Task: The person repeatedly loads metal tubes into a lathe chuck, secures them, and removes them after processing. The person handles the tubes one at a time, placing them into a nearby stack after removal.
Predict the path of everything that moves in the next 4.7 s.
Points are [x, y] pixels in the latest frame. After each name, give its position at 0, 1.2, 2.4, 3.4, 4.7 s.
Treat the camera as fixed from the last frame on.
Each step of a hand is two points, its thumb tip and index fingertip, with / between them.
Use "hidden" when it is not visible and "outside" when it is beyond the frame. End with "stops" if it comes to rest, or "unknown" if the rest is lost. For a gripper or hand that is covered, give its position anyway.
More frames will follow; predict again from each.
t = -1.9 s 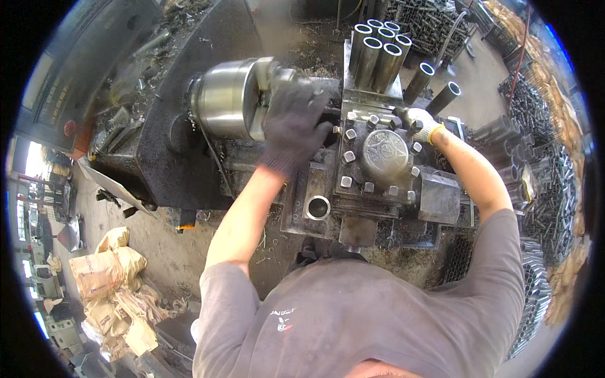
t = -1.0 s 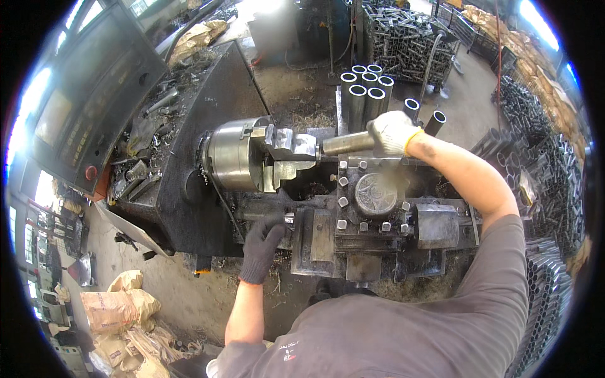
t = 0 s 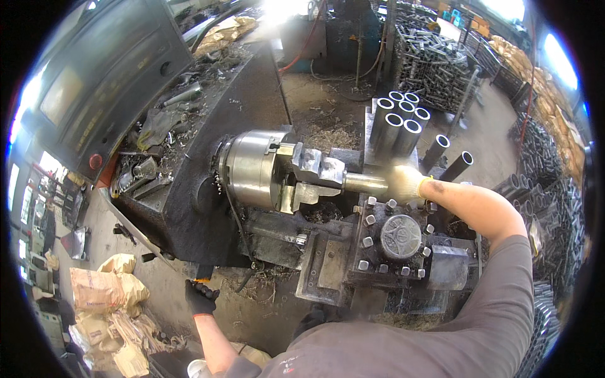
steel tube: hidden [490, 202] [316, 344] outside hidden
left hand: [185, 280]/[195, 287] [136, 132]/[117, 119] outside outside outside
right hand: [385, 197]/[386, 187] [479, 214]/[481, 207] [315, 353]/[309, 342] outside unknown

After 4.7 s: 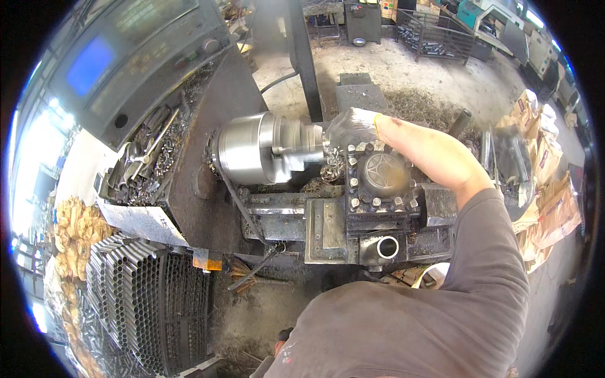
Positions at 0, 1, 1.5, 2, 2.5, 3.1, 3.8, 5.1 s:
steel tube: [382, 249] [382, 249] [382, 249] [382, 249] [382, 249] [382, 249] [382, 249] [340, 145]
steel tube: hidden [301, 143] [301, 143] [301, 143] [301, 143] [400, 214] [466, 270] hidden
tangle of metal shavings: [333, 164] [335, 154] [245, 71] hidden hidden hidden hidden hidden
left hand: [294, 330]/[290, 328] [287, 313]/[285, 310] [289, 303]/[287, 301] [275, 280]/[275, 279] [304, 213]/[297, 195] [333, 150]/[331, 130] [294, 118]/[284, 112] [203, 273]/[211, 268]
right hand: [336, 142]/[329, 141] [340, 166]/[331, 163] [283, 59]/[289, 54] [407, 147]/[407, 147] [359, 122]/[360, 120] [342, 146]/[347, 144] [456, 279]/[458, 280] [360, 150]/[351, 140]

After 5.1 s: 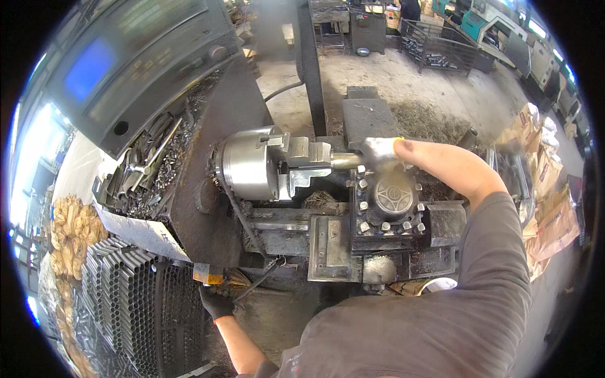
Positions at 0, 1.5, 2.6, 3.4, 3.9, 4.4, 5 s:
left hand: [202, 284]/[210, 280] [289, 274]/[280, 267] outside outside outside outside outside
right hand: [366, 167]/[357, 156] [352, 297]/[341, 289] [233, 361]/[214, 359] outside unknown

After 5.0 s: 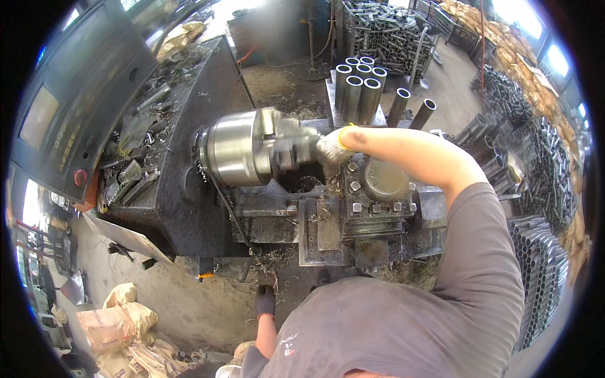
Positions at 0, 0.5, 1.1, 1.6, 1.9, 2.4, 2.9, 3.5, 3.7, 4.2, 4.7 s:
steel tube: hidden [302, 144] hidden hidden hidden [330, 149] [363, 150] [363, 134] [363, 134] hidden hidden
steel tube: [369, 101] [369, 101] [369, 101] [369, 101] [369, 101] [369, 101] [369, 101] [368, 103] [398, 101] [340, 145] [334, 147]
tangle of metal shavings: [333, 176] [300, 66] hidden hidden hidden hidden hidden hidden hidden hidden hidden
left hand: [269, 287]/[269, 286] [277, 272]/[273, 271] [331, 146]/[325, 123] [332, 149]/[326, 123] [331, 149]/[328, 124] [323, 149]/[321, 134] [324, 159]/[321, 133] [254, 148]/[246, 116] [260, 138]/[252, 105] [243, 257]/[241, 254] [187, 283]/[199, 289]
right hand: [329, 173]/[332, 165] [322, 73]/[321, 63] [328, 147]/[329, 147] [328, 148]/[327, 153] [326, 150]/[320, 155] [336, 150]/[333, 158] [389, 162]/[387, 158] [372, 101]/[369, 89] [393, 113]/[391, 112] [368, 152]/[365, 142] [353, 155]/[348, 144]

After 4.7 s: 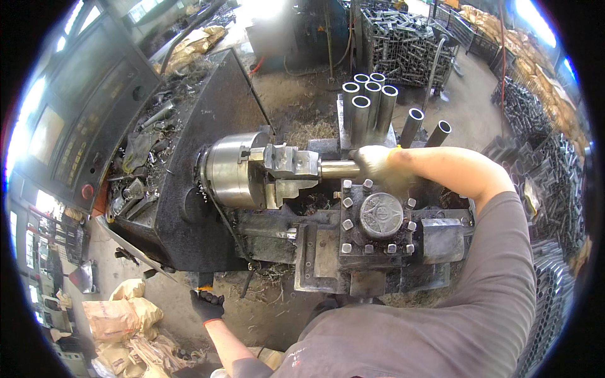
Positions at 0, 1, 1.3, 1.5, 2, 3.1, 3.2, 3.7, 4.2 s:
steel tube: hidden [462, 153] [470, 272] [414, 312] [328, 352] outside outside outside outside
left hand: [190, 290]/[201, 297] [117, 164]/[98, 152] [147, 199]/[130, 184] [291, 306]/[281, 280] [317, 357]/[312, 352] outside/[397, 376] outside outside outside
right hand: [359, 179]/[356, 167] [459, 153]/[461, 144] [469, 284]/[477, 250] [403, 325]/[396, 324] [332, 358]/[321, 345] outside outside unknown

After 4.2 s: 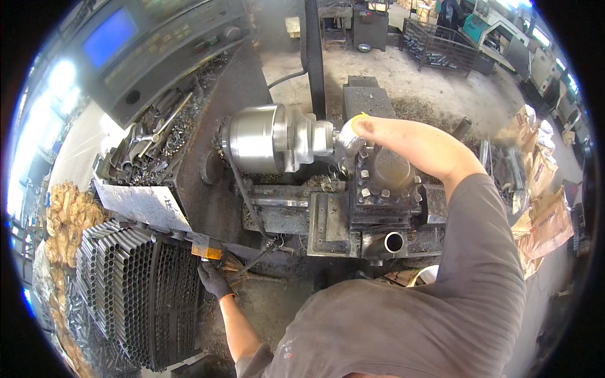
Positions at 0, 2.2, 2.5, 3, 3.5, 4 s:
steel tube: hidden [456, 214] [450, 276] hidden hidden hidden
steel tube: [388, 244] [388, 244] [388, 244] [381, 243] [362, 125] [312, 140]
left hand: [203, 262]/[206, 261] [457, 181]/[456, 170] [414, 77]/[411, 79] [316, 170]/[312, 154] [213, 259]/[217, 253] [197, 263]/[207, 259]
right hand: [348, 165]/[343, 163] [451, 240]/[461, 215] [439, 288]/[450, 275] [372, 244]/[371, 225] [392, 136]/[391, 128] [333, 140]/[325, 134]

